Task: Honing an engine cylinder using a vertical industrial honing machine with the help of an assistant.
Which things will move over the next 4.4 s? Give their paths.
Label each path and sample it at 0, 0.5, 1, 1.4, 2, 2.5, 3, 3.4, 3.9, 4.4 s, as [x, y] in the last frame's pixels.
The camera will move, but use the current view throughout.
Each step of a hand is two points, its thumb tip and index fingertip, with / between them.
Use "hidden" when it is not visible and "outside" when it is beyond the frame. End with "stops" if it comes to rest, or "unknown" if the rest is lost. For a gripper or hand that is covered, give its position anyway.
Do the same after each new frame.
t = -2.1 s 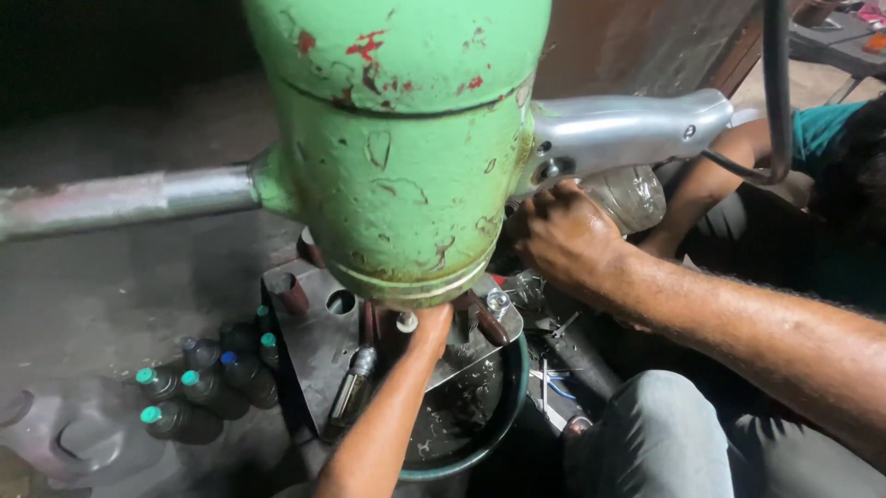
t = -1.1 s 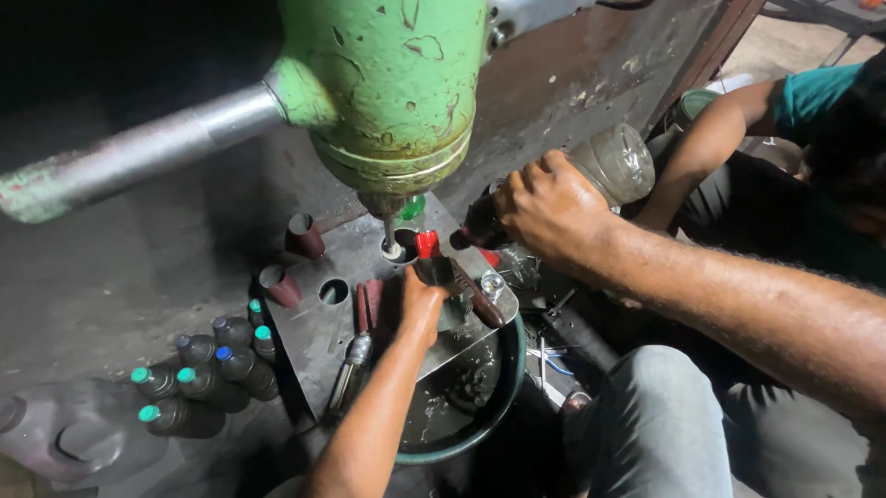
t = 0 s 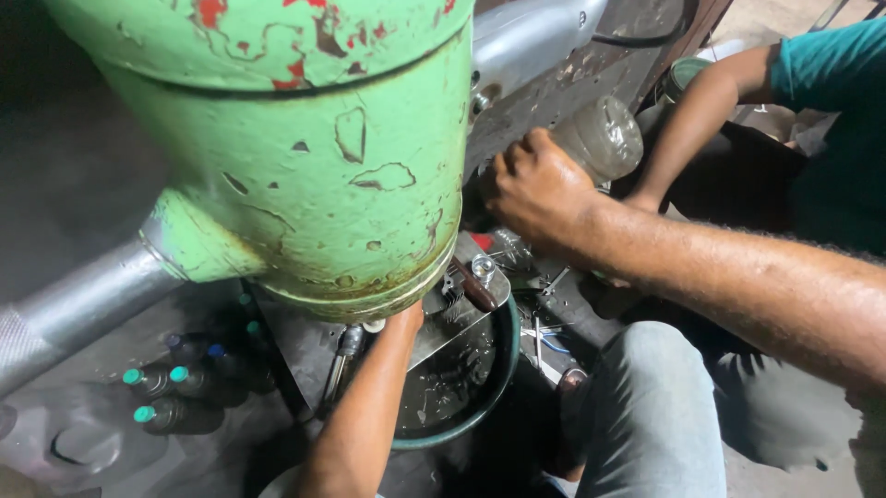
clear plastic bottle of dark liquid: [561, 163] [556, 184] [563, 191] [568, 187] [569, 175] [570, 184] [570, 216] [501, 168] [434, 196] [425, 185]
honing tool with red top: [415, 246] [413, 247] [401, 241] [398, 244] hidden hidden [399, 240] [400, 263] [420, 263] hidden
left hand: [410, 258]/[401, 251] [413, 254]/[407, 250] [391, 254]/[393, 249] [408, 257]/[402, 247] [429, 280]/[420, 258] [430, 253]/[411, 234] [430, 254]/[406, 243] [429, 274]/[406, 249] [436, 284]/[419, 255] [426, 302]/[406, 263]
right hand: [506, 222]/[519, 200] [504, 230]/[517, 209] [514, 234]/[516, 206] [514, 231]/[517, 200] [509, 217]/[527, 195] [522, 227]/[536, 212] [531, 236]/[538, 227] [490, 197]/[502, 165] [423, 230]/[436, 189] [409, 283]/[407, 251]

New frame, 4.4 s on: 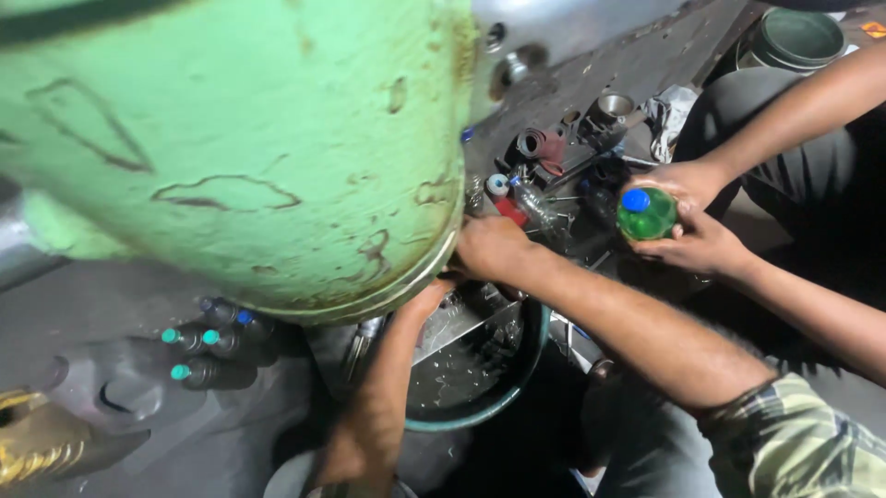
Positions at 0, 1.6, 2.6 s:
green honing machine with two handles: [263, 138] [263, 138] [348, 107]
left hand: [462, 281]/[444, 239] [435, 227]/[432, 220] [414, 204]/[400, 167]
right hand: [445, 266]/[445, 231] [502, 258]/[504, 243] [497, 186]/[545, 10]

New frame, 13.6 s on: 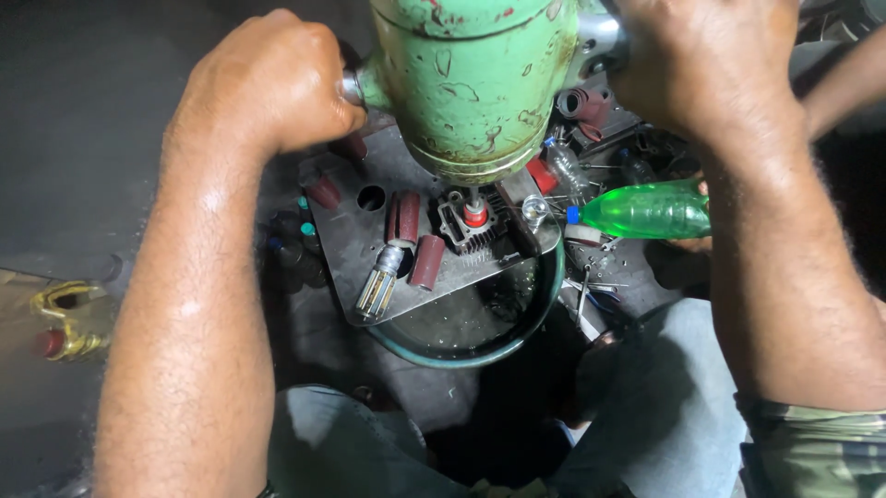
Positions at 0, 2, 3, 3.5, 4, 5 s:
green honing machine with two handles: [475, 76] [489, 84] [505, 82] [502, 59] [497, 81] [497, 75]
left hand: [351, 118]/[324, 98] [368, 129]/[349, 112] [383, 128]/[378, 113] [362, 111]/[354, 86] [373, 125]/[362, 110] [378, 124]/[367, 115]

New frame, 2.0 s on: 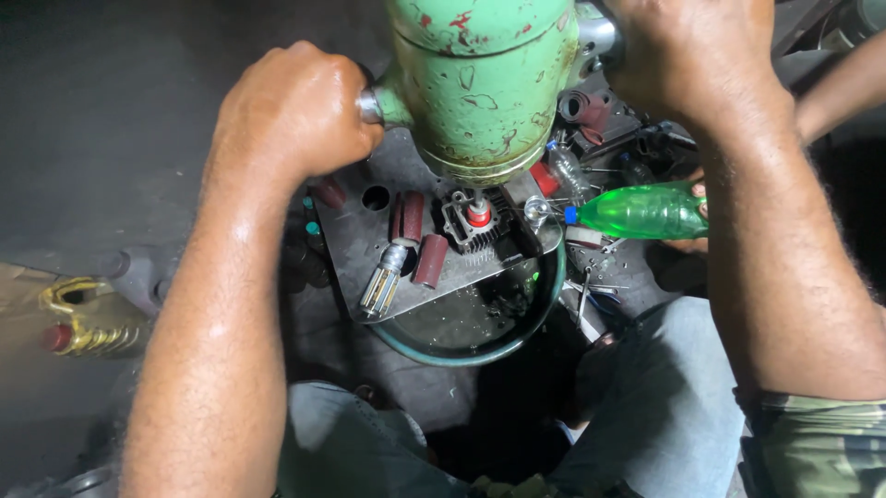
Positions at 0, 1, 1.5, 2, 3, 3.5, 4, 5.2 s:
green honing machine with two handles: [482, 83] [497, 81] [493, 58] [489, 80] [490, 74] [488, 51] [476, 72] [499, 74]
left hand: [362, 129]/[343, 112] [377, 128]/[372, 113] [355, 111]/[347, 86] [366, 125]/[355, 110] [372, 124]/[360, 115] [343, 96]/[333, 72] [358, 117]/[342, 97] [380, 118]/[367, 102]

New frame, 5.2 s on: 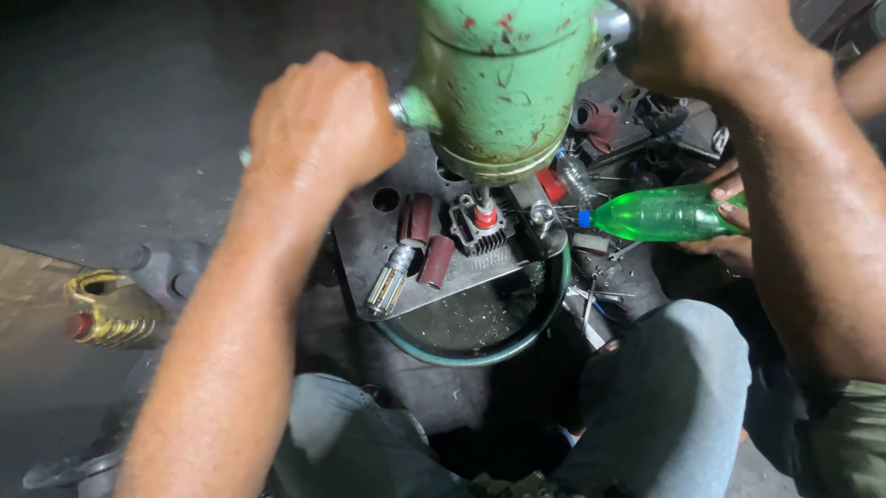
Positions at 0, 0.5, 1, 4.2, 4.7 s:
green honing machine with two handles: [501, 83] [500, 64] [490, 87] [493, 63] [499, 76]
left hand: [382, 126]/[370, 111] [370, 116]/[357, 94] [378, 140]/[364, 130] [364, 107]/[350, 88] [383, 128]/[371, 112]

